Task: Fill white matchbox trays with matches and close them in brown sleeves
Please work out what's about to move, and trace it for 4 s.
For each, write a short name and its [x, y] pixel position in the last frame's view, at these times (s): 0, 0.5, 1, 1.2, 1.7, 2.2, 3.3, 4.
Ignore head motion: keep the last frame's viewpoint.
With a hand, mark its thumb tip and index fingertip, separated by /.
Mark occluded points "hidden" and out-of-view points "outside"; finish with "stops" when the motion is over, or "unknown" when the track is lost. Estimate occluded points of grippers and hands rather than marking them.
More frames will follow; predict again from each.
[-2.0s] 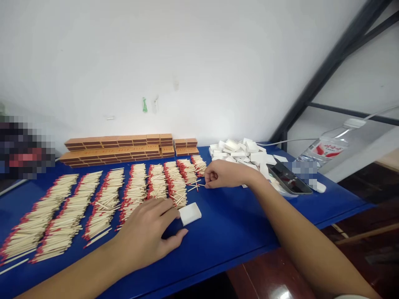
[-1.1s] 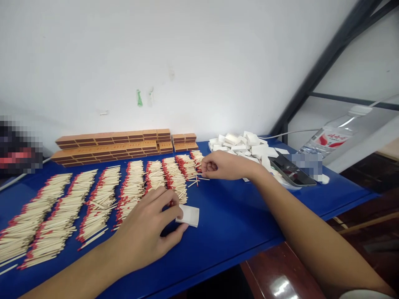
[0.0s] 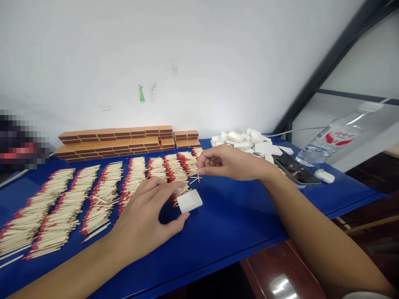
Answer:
white matchbox tray: [190, 201] [183, 194] [180, 186] [180, 186] [182, 187] stops
red-tipped match: [195, 176] [183, 196] hidden hidden hidden hidden hidden hidden
pair of red-tipped matches: hidden hidden [195, 179] [197, 180] [205, 182] [207, 182] [210, 184] [207, 181]
left hand: [182, 208]/[186, 185] [178, 199]/[180, 175] [175, 191]/[174, 172] [174, 191]/[174, 172] [176, 193]/[176, 174] [177, 193]/[177, 174] [177, 194]/[178, 177] [177, 195]/[178, 177]
right hand: [198, 174]/[202, 174] [191, 195]/[194, 197] [201, 181]/[198, 178] [201, 182]/[203, 182] [214, 185]/[216, 186] [206, 186]/[216, 187] [213, 184]/[213, 183] [213, 182]/[215, 181]

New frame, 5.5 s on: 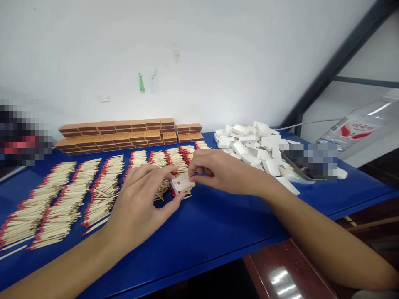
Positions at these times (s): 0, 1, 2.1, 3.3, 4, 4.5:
white matchbox tray: [183, 184] [182, 179] stops
red-tipped match: [196, 174] [195, 171] [182, 179] hidden hidden hidden
left hand: [177, 188]/[180, 170] [178, 185]/[175, 166] [177, 183]/[174, 166] [175, 182]/[170, 165] stops
right hand: [196, 178]/[194, 182] [203, 169]/[204, 171] [190, 166]/[193, 169] [202, 168]/[203, 171] [201, 173]/[203, 174] [201, 171]/[204, 174]

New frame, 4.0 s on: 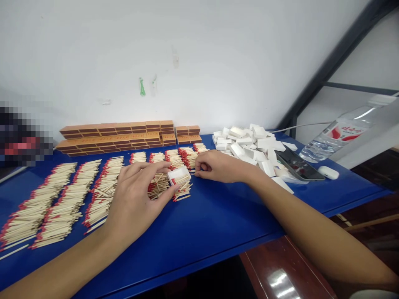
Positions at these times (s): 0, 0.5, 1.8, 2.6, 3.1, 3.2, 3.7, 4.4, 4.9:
red-tipped match: hidden hidden [193, 171] [195, 174] [189, 170] [184, 174] [180, 178] hidden hidden
right hand: [199, 174]/[202, 175] [200, 172]/[202, 175] [202, 169]/[201, 172] [201, 173]/[203, 175] [194, 168]/[199, 171] [189, 169]/[194, 172] [188, 171]/[193, 174] [198, 171]/[201, 173] [198, 169]/[200, 173]

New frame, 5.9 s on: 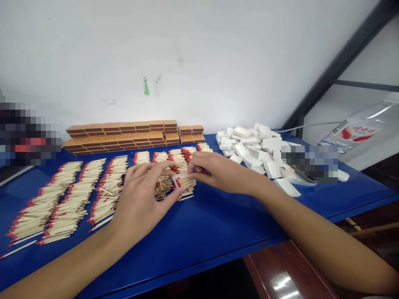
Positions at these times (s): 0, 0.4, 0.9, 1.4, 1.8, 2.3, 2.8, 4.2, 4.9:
red-tipped match: hidden hidden [197, 169] [188, 173] [183, 182] hidden hidden hidden hidden
red-tipped match: hidden hidden hidden hidden hidden [200, 174] [197, 173] [196, 167] [185, 179]
right hand: [192, 174]/[195, 177] [201, 164]/[201, 169] [204, 168]/[208, 172] [195, 169]/[199, 172] [190, 179]/[194, 182] [203, 172]/[202, 172] [204, 172]/[207, 174] [202, 164]/[206, 168] [194, 173]/[197, 177]

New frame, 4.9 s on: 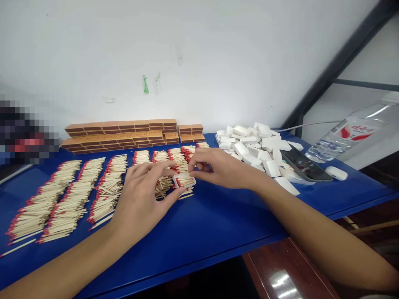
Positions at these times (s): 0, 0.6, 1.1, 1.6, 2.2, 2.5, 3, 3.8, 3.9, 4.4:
red-tipped match: hidden hidden [194, 168] [195, 169] [181, 177] hidden hidden hidden hidden hidden
right hand: [194, 172]/[196, 175] [202, 163]/[200, 167] [202, 167]/[201, 170] [201, 166]/[203, 168] [188, 174]/[189, 177] [203, 164]/[202, 167] [203, 167]/[206, 170] [201, 159]/[199, 163] [202, 162]/[199, 166] [204, 167]/[207, 169]

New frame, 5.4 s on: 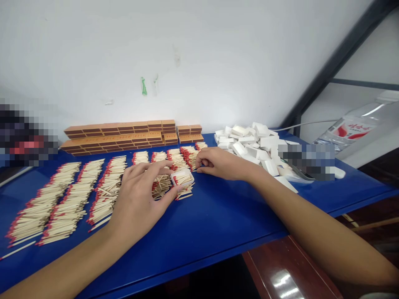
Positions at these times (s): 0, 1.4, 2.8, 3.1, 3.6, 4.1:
right hand: [200, 169]/[202, 171] [190, 171]/[193, 173] [201, 166]/[202, 169] [188, 174]/[190, 176] [199, 162]/[199, 167] [205, 167]/[204, 171]

